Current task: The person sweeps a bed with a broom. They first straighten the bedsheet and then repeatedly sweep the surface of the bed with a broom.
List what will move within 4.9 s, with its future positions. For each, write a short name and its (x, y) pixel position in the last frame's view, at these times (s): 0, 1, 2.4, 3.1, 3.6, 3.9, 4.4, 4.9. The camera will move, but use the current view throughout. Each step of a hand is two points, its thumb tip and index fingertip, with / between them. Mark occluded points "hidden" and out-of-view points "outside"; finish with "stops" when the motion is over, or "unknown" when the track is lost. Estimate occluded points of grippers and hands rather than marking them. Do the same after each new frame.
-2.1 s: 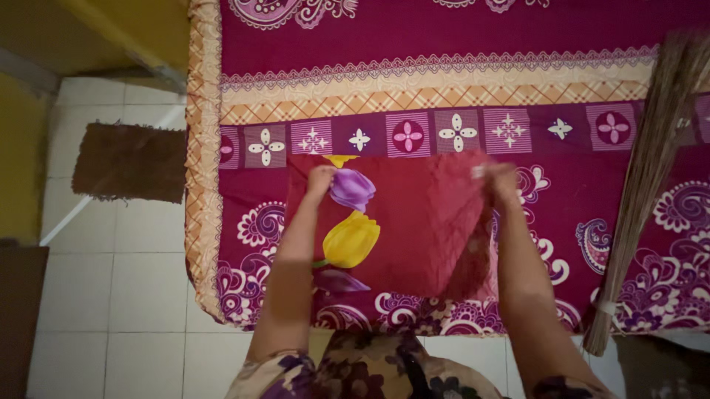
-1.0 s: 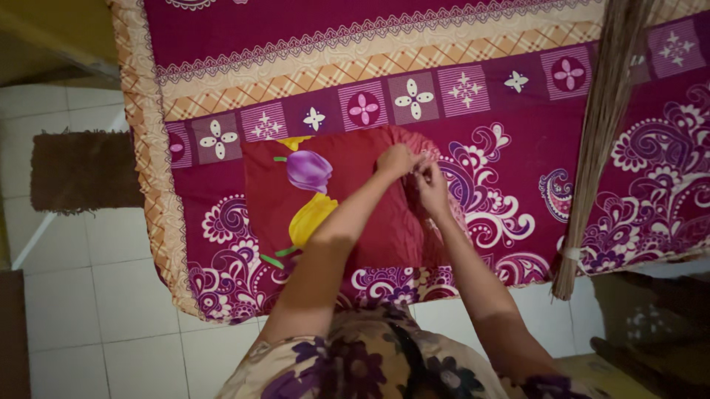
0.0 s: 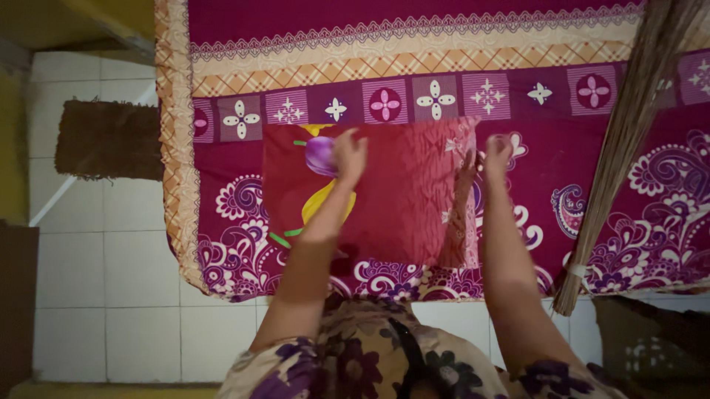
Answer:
red pillow with tulip print: (369, 196) outside hidden hidden hidden hidden hidden outside
left hand: (365, 139)/(356, 129) outside outside (138, 132)/(166, 141) (90, 100)/(124, 107) (71, 50)/(95, 52) outside outside
right hand: (493, 130)/(509, 126) outside outside (158, 126)/(168, 121) (111, 78)/(117, 94) (124, 50)/(133, 52) outside outside

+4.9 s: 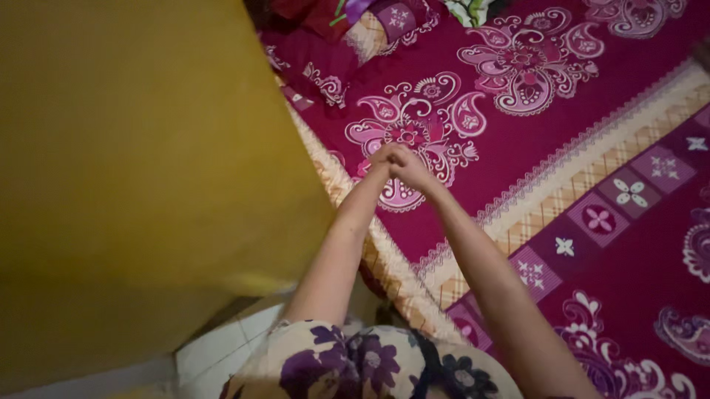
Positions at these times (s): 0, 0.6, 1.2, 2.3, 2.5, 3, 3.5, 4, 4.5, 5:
red pillow with tulip print: (316, 11) (316, 11) (316, 11) outside outside outside outside hidden hidden hidden
left hand: (406, 160)/(406, 162) (414, 115)/(413, 118) (352, 37)/(344, 40) (333, 74)/(331, 91) (334, 22)/(323, 27) (369, 96)/(363, 105) (535, 167)/(526, 167) outside outside outside
right hand: (387, 171)/(379, 159) (398, 117)/(392, 110) (405, 122)/(423, 110) (409, 124)/(427, 114) (411, 124)/(425, 114) (425, 130)/(434, 129) (501, 155)/(504, 144) (691, 264)/(696, 254) outside outside

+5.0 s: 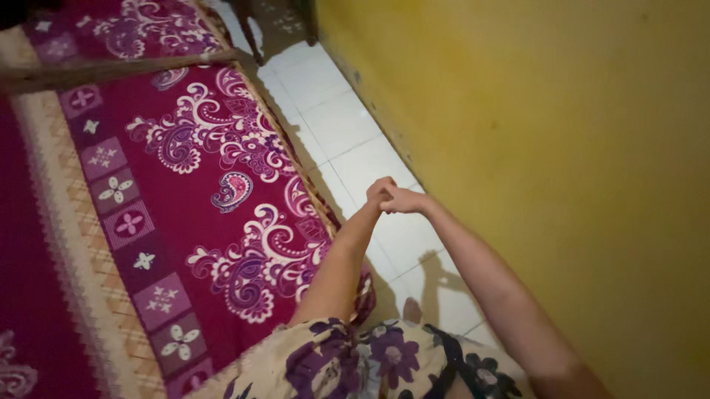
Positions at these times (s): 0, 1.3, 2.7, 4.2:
left hand: (400, 187)/(395, 188) (342, 90)/(339, 92) outside/(201, 3) outside/(171, 11)
right hand: (380, 206)/(379, 192) (330, 98)/(317, 90) (211, 4)/(214, 12) outside

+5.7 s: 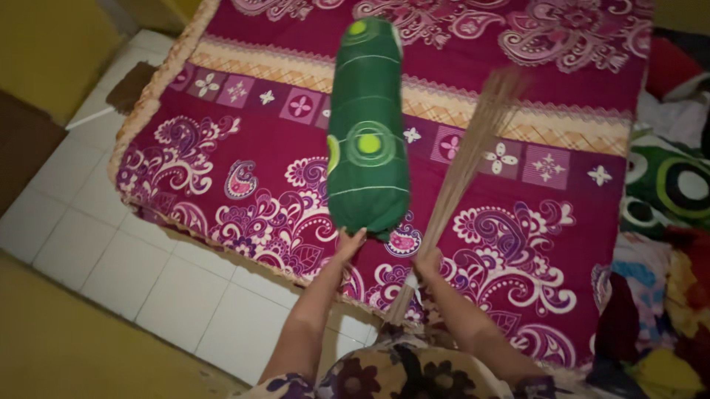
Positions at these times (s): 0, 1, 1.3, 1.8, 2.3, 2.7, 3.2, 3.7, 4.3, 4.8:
brown stick broom: (456, 191) (378, 138) (411, 126) (343, 153) (258, 143) (278, 191) (274, 194) (309, 166) (341, 174) (377, 186)
green bolster with circle print: (368, 127) (342, 123) (331, 147) (325, 155) (323, 156) (320, 162) (324, 158) (320, 161) (305, 160) (342, 183)
left hand: (364, 222)/(357, 226) (306, 181)/(306, 184) (287, 222)/(286, 223) (280, 232)/(273, 230) (281, 232)/(276, 234) (285, 241)/(283, 247) (282, 241)/(274, 236) (266, 234)/(267, 233) (270, 194)/(274, 182) (301, 259)/(300, 244)
right hand: (408, 249)/(421, 243) (418, 208)/(434, 210) (390, 186)/(400, 192) (323, 222)/(339, 223) (295, 245)/(309, 242) (304, 255)/(316, 253) (295, 270)/(310, 266) (317, 248)/(332, 245) (328, 247)/(336, 249) (357, 263)/(370, 266)

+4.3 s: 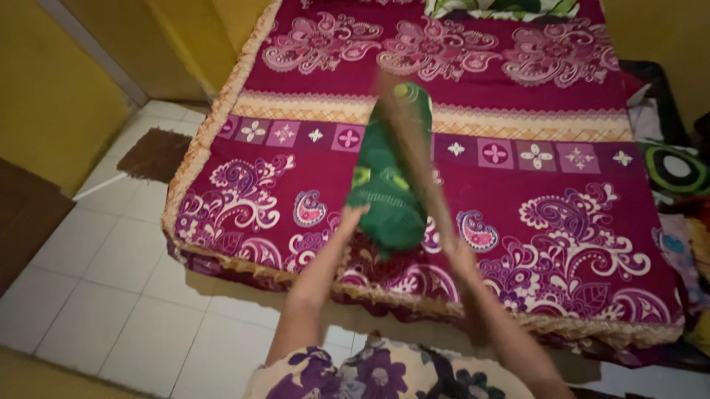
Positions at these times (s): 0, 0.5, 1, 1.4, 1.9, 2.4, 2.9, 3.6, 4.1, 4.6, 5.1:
brown stick broom: (423, 177) (459, 183) (479, 184) (506, 161) (495, 171) (469, 166) (452, 168) (429, 226) (450, 220) (466, 197) (464, 196)
green bolster with circle print: (393, 168) (428, 184) (431, 185) (426, 178) (420, 179) (423, 182) (426, 179) (440, 191) (442, 194) (423, 190) (413, 194)
left hand: (372, 201)/(368, 192) (405, 259)/(397, 247) (398, 256)/(383, 240) (388, 248)/(369, 230) (387, 252)/(386, 225) (396, 256)/(397, 240) (400, 258)/(397, 243) (409, 264)/(408, 255) (411, 284)/(403, 246) (388, 276)/(388, 241) (387, 277)/(385, 242)
right hand: (440, 236)/(440, 240) (467, 246)/(474, 250) (479, 258)/(485, 257) (490, 239)/(492, 245) (492, 254)/(491, 254) (476, 258)/(480, 256) (477, 270)/(480, 267) (494, 318)/(495, 310) (487, 312)/(489, 313) (471, 276)/(473, 286) (457, 261)/(459, 269)

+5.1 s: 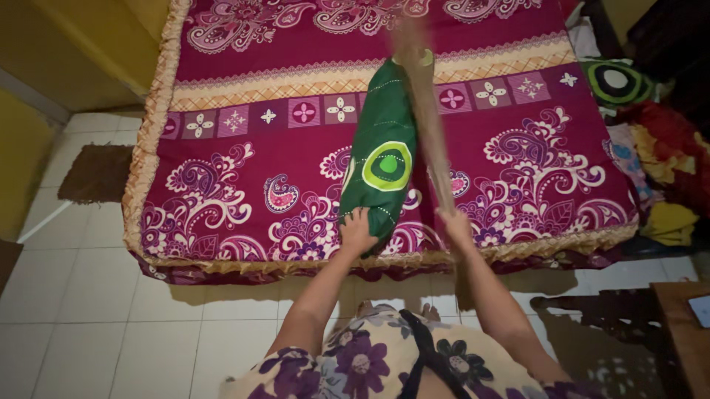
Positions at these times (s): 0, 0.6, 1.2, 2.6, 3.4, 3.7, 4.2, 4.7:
brown stick broom: (433, 144) (454, 142) (444, 141) (384, 159) (402, 156) (445, 139) (464, 132) (448, 147)
left hand: (375, 239)/(366, 207) (365, 235)/(356, 204) (357, 232)/(351, 195) (357, 226)/(345, 193) (375, 230)/(369, 194) (372, 230)/(366, 196) stops
right hand: (439, 208)/(441, 215) (443, 207)/(444, 211) (438, 220)/(442, 226) (420, 255)/(426, 244) (427, 235)/(432, 237) (434, 219)/(439, 224) (440, 205)/(442, 213) (440, 218)/(445, 223)

